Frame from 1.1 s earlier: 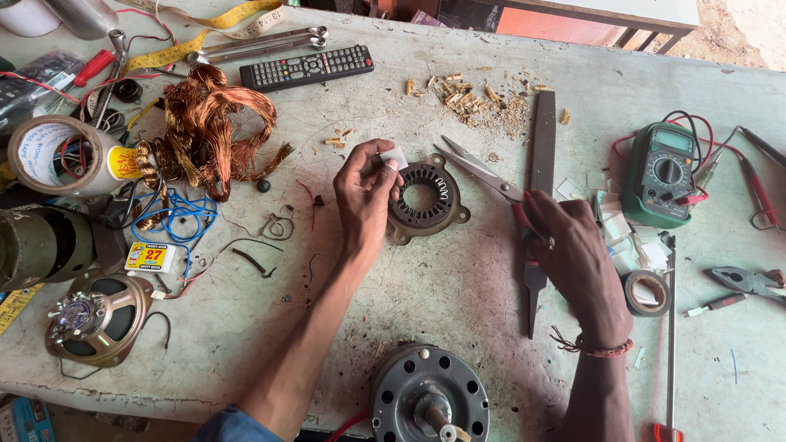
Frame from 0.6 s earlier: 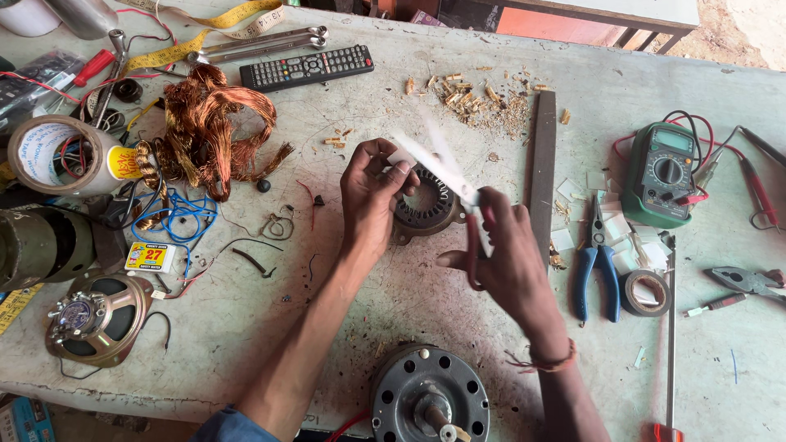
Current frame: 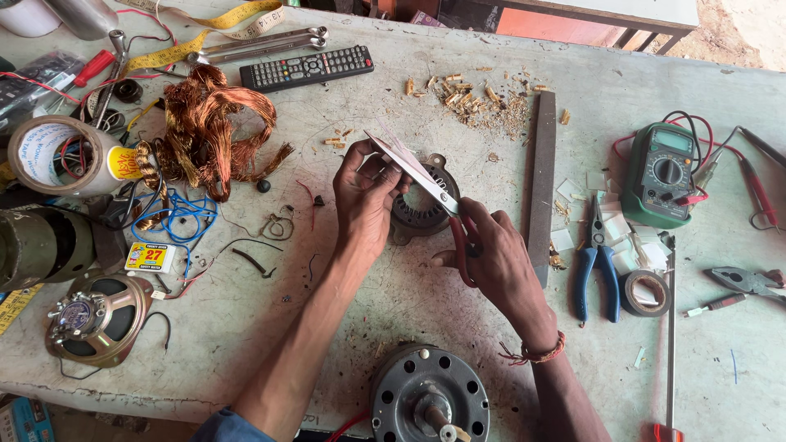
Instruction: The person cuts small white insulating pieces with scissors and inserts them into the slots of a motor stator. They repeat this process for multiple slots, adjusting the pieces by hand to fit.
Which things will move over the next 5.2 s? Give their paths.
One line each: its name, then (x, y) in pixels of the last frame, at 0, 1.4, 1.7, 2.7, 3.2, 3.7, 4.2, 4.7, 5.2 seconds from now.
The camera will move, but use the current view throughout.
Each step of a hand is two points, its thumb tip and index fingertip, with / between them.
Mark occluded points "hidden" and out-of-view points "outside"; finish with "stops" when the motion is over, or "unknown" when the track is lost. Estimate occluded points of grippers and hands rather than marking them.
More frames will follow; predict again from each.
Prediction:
red-handled scissors: (445, 198) (449, 194) (471, 177) stops
small white insulating piece: (399, 160) (408, 167) (416, 164) (414, 172) (450, 198) (457, 201) (455, 205) (458, 211) (450, 209)
left hand: (399, 165)/(388, 151) (415, 173)/(412, 160) (416, 174)/(415, 154) (421, 173)/(423, 164) (452, 199)/(453, 185) (443, 209)/(464, 182) (451, 205)/(452, 196) (455, 208)/(458, 208) (447, 199)/(442, 202)
right hand: (431, 257)/(463, 205) (447, 235)/(464, 199) (456, 231)/(489, 186) (496, 231)/(501, 183) (458, 215)/(460, 196) (461, 210)/(471, 193) (462, 210)/(470, 199) (477, 211)/(478, 208) (452, 218)/(452, 206)

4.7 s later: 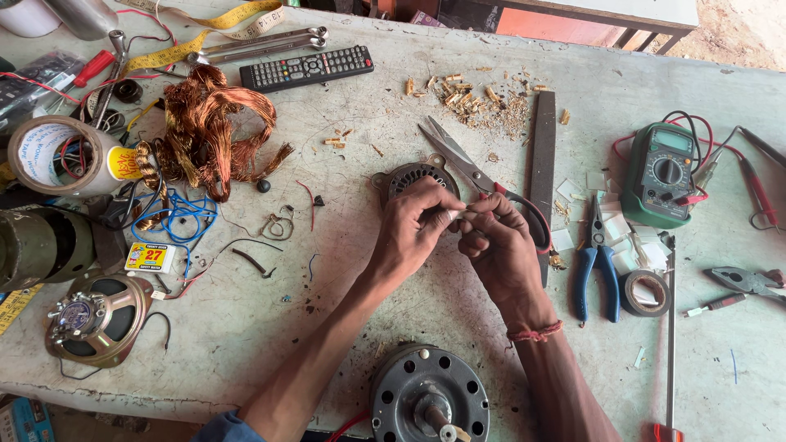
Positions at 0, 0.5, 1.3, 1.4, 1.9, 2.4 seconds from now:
left hand: (456, 210)/(459, 209) (448, 201)/(443, 203) (460, 209)/(458, 194) (461, 207)/(457, 199) stops
right hand: (479, 213)/(479, 210) (454, 220)/(453, 207) (465, 213)/(463, 207) (464, 212)/(462, 207) (459, 214)/(458, 208) (454, 217)/(464, 200)

